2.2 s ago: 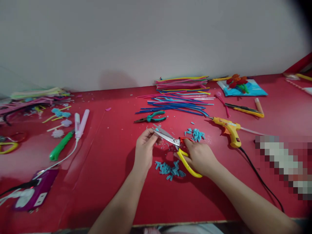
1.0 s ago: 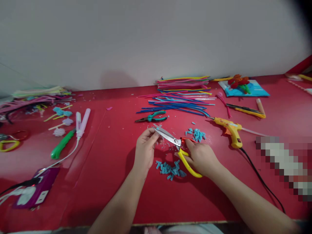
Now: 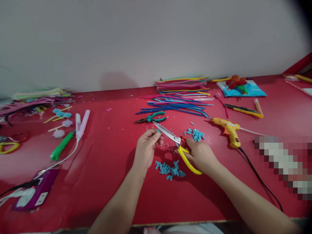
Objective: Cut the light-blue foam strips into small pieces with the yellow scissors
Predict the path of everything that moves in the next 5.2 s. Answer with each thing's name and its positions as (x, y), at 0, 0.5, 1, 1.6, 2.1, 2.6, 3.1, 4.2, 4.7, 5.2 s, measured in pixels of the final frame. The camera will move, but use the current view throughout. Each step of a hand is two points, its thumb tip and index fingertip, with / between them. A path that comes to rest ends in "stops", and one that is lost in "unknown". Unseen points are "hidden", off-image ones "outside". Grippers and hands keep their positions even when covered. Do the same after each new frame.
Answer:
yellow-handled scissors: (177, 142) (191, 136) (184, 140) (176, 143) (176, 143) (176, 143) (177, 143) (185, 136) (188, 134) (186, 137)
small light-blue foam piece: (158, 131) (179, 149) (177, 147) (156, 130) (156, 129) (155, 129) (156, 130) (178, 147) stops
left hand: (143, 134)/(143, 133) (161, 147)/(163, 150) (161, 148)/(161, 146) (141, 134)/(142, 133) (140, 134)/(141, 133) (140, 134)/(141, 133) (140, 133)/(141, 132) (161, 149)/(161, 149) stops
right hand: (163, 149)/(170, 149) (164, 143)/(165, 145) (164, 146)/(166, 146) (161, 152)/(168, 147) (160, 153)/(169, 149) (161, 153)/(170, 150) (163, 151)/(171, 150) (164, 142)/(169, 143) (166, 141)/(170, 142) (163, 145)/(166, 147)

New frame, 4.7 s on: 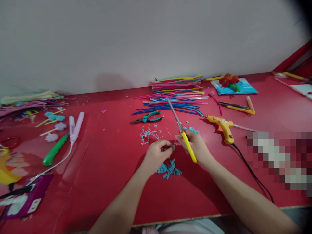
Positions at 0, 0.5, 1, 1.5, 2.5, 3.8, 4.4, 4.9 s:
yellow-handled scissors: (182, 132) (180, 135) (176, 138) (173, 142) (172, 142) (181, 132) (179, 136) (176, 139)
small light-blue foam piece: (174, 146) (174, 147) (173, 145) (155, 133) (150, 128) (169, 138) (173, 145) (158, 134)
left hand: (156, 148)/(157, 148) (157, 148)/(158, 149) (157, 148)/(156, 147) (142, 136)/(142, 135) (135, 134)/(136, 133) (151, 140)/(152, 141) (158, 147)/(158, 146) (143, 137)/(142, 137)
right hand: (161, 140)/(165, 140) (158, 144)/(161, 146) (158, 145)/(162, 145) (157, 151)/(163, 146) (156, 152)/(165, 147) (158, 140)/(158, 140) (158, 145)/(162, 145) (158, 147)/(165, 142)

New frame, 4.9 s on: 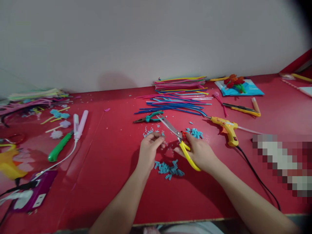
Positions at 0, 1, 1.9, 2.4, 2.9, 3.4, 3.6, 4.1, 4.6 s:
yellow-handled scissors: (180, 140) (174, 143) (181, 135) (193, 128) (197, 126) (185, 136) (185, 138) stops
small light-blue foam piece: (162, 135) (152, 129) (165, 136) (186, 133) hidden hidden hidden hidden hidden
left hand: (147, 137)/(145, 137) (138, 134)/(139, 134) (149, 139)/(149, 141) (155, 144)/(157, 146) (160, 156)/(159, 156) (158, 145)/(158, 148) (160, 145)/(158, 147) (162, 147)/(161, 147) (161, 145)/(160, 145)
right hand: (161, 147)/(168, 143) (158, 152)/(167, 147) (161, 142)/(164, 144) (172, 133)/(172, 136) (181, 132)/(184, 130) (168, 142)/(171, 145) (162, 147)/(164, 148) (165, 147)/(166, 149) (163, 145)/(168, 146)

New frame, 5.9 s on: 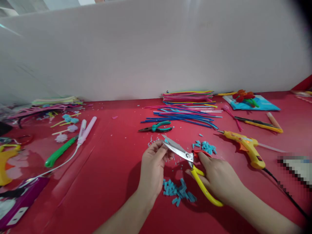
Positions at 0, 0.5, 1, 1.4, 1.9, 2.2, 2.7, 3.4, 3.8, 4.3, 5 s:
yellow-handled scissors: (191, 160) (190, 160) (190, 160) (191, 160) (193, 158) (208, 150) (203, 159) (191, 158) (191, 158) (191, 159) (208, 152)
small light-blue foam piece: (166, 140) (165, 141) (165, 140) (165, 141) (172, 145) (196, 166) (191, 162) (166, 140) (165, 139) (166, 139) (192, 162)
left hand: (150, 147)/(151, 147) (150, 147)/(151, 145) (150, 146)/(150, 145) (150, 145)/(150, 144) (156, 148)/(157, 147) (176, 164)/(179, 168) (173, 163)/(172, 165) (150, 146)/(151, 145) (150, 145)/(151, 144) (151, 145)/(151, 144) (172, 160)/(175, 164)
right hand: (177, 169)/(183, 164) (176, 169)/(183, 165) (176, 169)/(184, 165) (177, 168)/(185, 166) (177, 165)/(184, 165) (178, 161)/(178, 160) (177, 164)/(183, 165) (177, 168)/(183, 163) (177, 167)/(184, 163) (177, 167)/(184, 164) (179, 159)/(178, 159)

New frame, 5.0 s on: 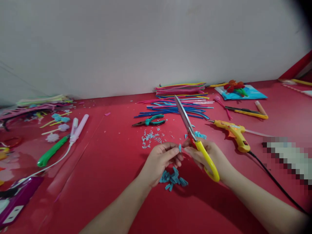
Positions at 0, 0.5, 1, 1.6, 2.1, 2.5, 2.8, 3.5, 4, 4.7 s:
yellow-handled scissors: (195, 138) (191, 146) (183, 144) (181, 146) (182, 146) (183, 145) (184, 145) (198, 137) (194, 141) (183, 145)
small light-blue foam piece: (180, 148) (181, 153) (158, 133) (155, 130) (155, 130) (155, 131) (158, 132) (182, 151) (185, 155) (159, 133)
left hand: (162, 148)/(165, 151) (167, 157)/(166, 156) (143, 137)/(143, 136) (141, 136)/(142, 136) (141, 136)/(142, 136) (141, 136)/(142, 135) (143, 136)/(143, 136) (163, 153)/(163, 154) (167, 153)/(168, 155) (146, 137)/(146, 137)
right hand: (168, 147)/(168, 148) (168, 153)/(171, 154) (168, 155)/(176, 150) (168, 155)/(176, 151) (168, 155)/(177, 151) (170, 154)/(179, 151) (169, 154)/(178, 153) (170, 146)/(174, 148) (168, 152)/(171, 153) (168, 154)/(175, 150)

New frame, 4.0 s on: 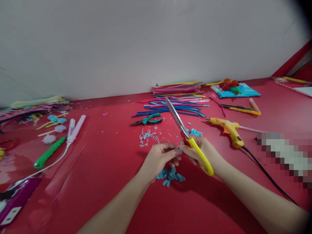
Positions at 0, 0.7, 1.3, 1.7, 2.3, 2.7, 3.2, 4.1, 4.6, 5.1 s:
yellow-handled scissors: (188, 137) (179, 142) (178, 143) (178, 143) (179, 143) (181, 140) (187, 138) (178, 142) (176, 145) (176, 145)
small light-blue foam piece: (180, 151) (155, 130) (153, 128) (153, 128) (153, 128) (159, 132) (178, 149) (154, 131) (152, 129) (152, 128)
left hand: (163, 150)/(164, 152) (142, 135)/(142, 135) (140, 135)/(140, 135) (139, 134)/(140, 135) (140, 134)/(140, 134) (143, 136)/(143, 136) (162, 151)/(163, 152) (139, 135)/(139, 135) stops
right hand: (164, 148)/(167, 150) (164, 151)/(171, 147) (164, 152)/(173, 150) (165, 151)/(173, 149) (165, 151)/(174, 150) (165, 148)/(171, 149) (163, 148)/(166, 148) (162, 151)/(170, 148) (161, 154)/(171, 153) (161, 153)/(172, 153)

